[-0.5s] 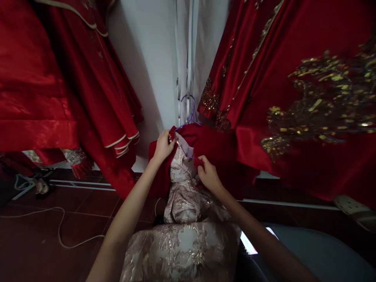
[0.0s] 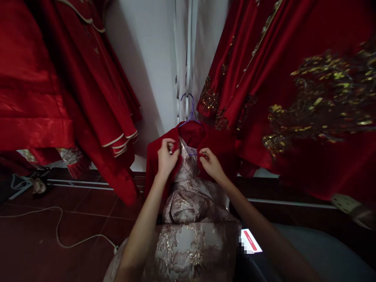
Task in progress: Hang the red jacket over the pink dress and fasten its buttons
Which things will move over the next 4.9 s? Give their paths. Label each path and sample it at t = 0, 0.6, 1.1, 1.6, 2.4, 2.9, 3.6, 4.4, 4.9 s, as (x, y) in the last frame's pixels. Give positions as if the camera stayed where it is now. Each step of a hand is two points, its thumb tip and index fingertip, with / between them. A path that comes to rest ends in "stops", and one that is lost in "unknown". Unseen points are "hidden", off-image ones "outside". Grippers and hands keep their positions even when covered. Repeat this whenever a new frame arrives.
red jacket with jeweled buttons: (201, 147) (194, 148) (191, 149) (192, 149) (192, 147) (192, 152) (194, 150) (192, 159) (192, 158)
left hand: (178, 152)/(178, 145) (188, 160)/(182, 155) (186, 161)/(185, 158) (188, 162)/(188, 160) (189, 160)/(190, 160) (189, 167)/(190, 162) (220, 185)/(227, 183) (196, 192)/(197, 170) (183, 174)/(181, 176)
right hand: (199, 159)/(199, 156) (194, 160)/(194, 154) (191, 160)/(190, 155) (192, 159)/(190, 154) (192, 159)/(191, 151) (194, 171)/(198, 160) (226, 161)/(227, 165) (209, 172)/(207, 174) (195, 177)/(197, 181)

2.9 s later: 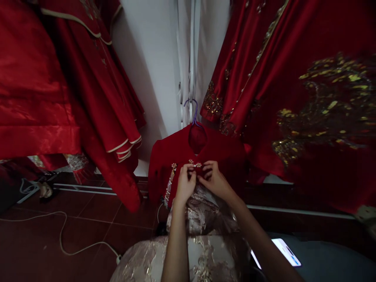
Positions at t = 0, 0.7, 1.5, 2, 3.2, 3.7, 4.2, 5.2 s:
red jacket with jeweled buttons: (197, 157) (199, 155) (197, 165) (197, 163) stops
left hand: (195, 173)/(195, 168) (228, 192)/(235, 190) (202, 199)/(202, 176) (189, 180)/(186, 182) (178, 175)/(174, 165) (176, 173)/(172, 165) (179, 174)/(175, 165) (175, 168)/(175, 164)
right hand: (200, 177)/(203, 165) (233, 167)/(235, 171) (216, 178)/(213, 181) (201, 183)/(203, 188) (194, 174)/(194, 165) (181, 169)/(176, 166) (184, 169)/(178, 168) (180, 166)/(178, 166)

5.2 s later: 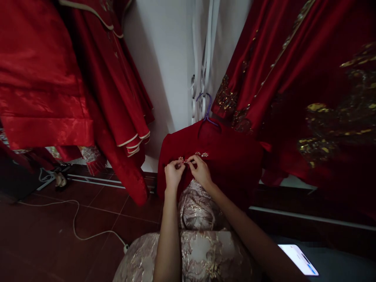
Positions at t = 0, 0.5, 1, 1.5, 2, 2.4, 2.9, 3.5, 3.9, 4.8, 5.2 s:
left hand: (184, 165)/(185, 162) (182, 179)/(184, 172) (179, 182)/(175, 167) (184, 184)/(178, 168) (175, 183)/(177, 173) (189, 195)/(191, 187) (192, 183)/(193, 178) (192, 185)/(192, 183) (191, 187)/(192, 185) (190, 187)/(190, 184) (191, 186)/(189, 183)
right hand: (190, 163)/(188, 163) (203, 178)/(199, 179) (201, 187)/(199, 187) (197, 185)/(196, 181) (200, 188)/(197, 186) (198, 182)/(198, 183) (197, 178)/(197, 178) (198, 181)/(196, 179) (196, 182)/(194, 179) (196, 184)/(195, 179) (203, 184)/(201, 183)

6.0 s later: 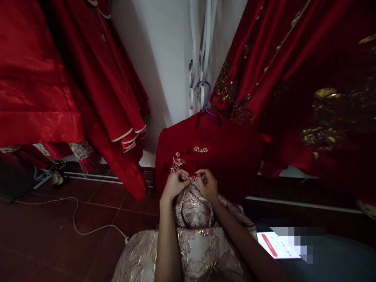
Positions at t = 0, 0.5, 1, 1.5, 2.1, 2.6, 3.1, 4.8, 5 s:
red jacket with jeweled buttons: (207, 154) (206, 154) (206, 154) (206, 154) (208, 155) (211, 154) (214, 150) (170, 170) (178, 178)
left hand: (192, 181)/(190, 176) (192, 182)/(190, 179) (193, 181)/(193, 179) (179, 165)/(182, 161) (181, 161)/(183, 160) (199, 155)/(198, 149) (203, 150)/(201, 149) (169, 161)/(167, 161) (173, 161)/(175, 159)
right hand: (199, 176)/(197, 174) (198, 177)/(196, 175) (198, 176)/(198, 174) (206, 173)/(204, 173) (205, 175)/(202, 177) (203, 175)/(201, 177) (212, 168)/(210, 167) (262, 131)/(262, 137) (268, 127)/(254, 131)

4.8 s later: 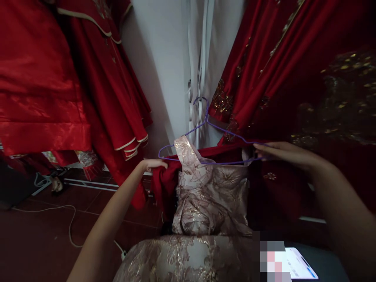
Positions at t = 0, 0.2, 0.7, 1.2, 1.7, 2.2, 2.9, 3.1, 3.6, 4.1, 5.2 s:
red jacket with jeweled buttons: (169, 179) (176, 186) (174, 194) stops
left hand: (169, 170)/(167, 169) (172, 169)/(175, 168) (190, 139)/(188, 145) (167, 166)/(162, 171) (203, 165)/(203, 165) (201, 169)/(200, 170) (201, 167)/(202, 170) (202, 168)/(203, 171) (210, 169)/(212, 172) (209, 165)/(210, 171) (164, 155)/(165, 155)
right hand: (256, 142)/(257, 148) (261, 139)/(249, 142) (267, 135)/(261, 138) (267, 137)/(257, 140) (217, 163)/(214, 157) (250, 189)/(249, 189) (271, 172)/(277, 177) (256, 153)/(263, 159) (232, 133)/(231, 129) (249, 140)/(249, 138) (234, 132)/(236, 134)

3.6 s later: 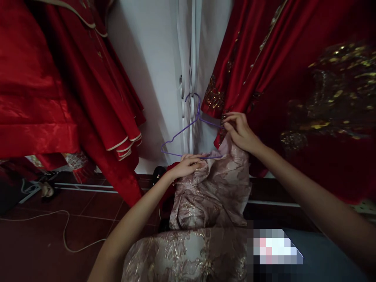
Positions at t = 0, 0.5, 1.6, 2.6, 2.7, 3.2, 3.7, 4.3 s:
red jacket with jeweled buttons: (167, 196) (167, 196) (167, 196) (167, 196) (167, 196) (166, 187) (163, 166) (164, 169)
left hand: (204, 164)/(206, 168) (203, 161)/(204, 167) (159, 153)/(160, 154) (171, 139)/(172, 139) (166, 139)/(168, 142) (170, 175)/(167, 174) (170, 135)/(169, 137) (183, 121)/(181, 127)
right hand: (224, 128)/(223, 124) (241, 134)/(241, 133) (226, 128)/(228, 129) (225, 129)/(225, 132) (225, 129)/(225, 132) (225, 129)/(225, 132) (228, 128)/(226, 131) (208, 135)/(214, 146)

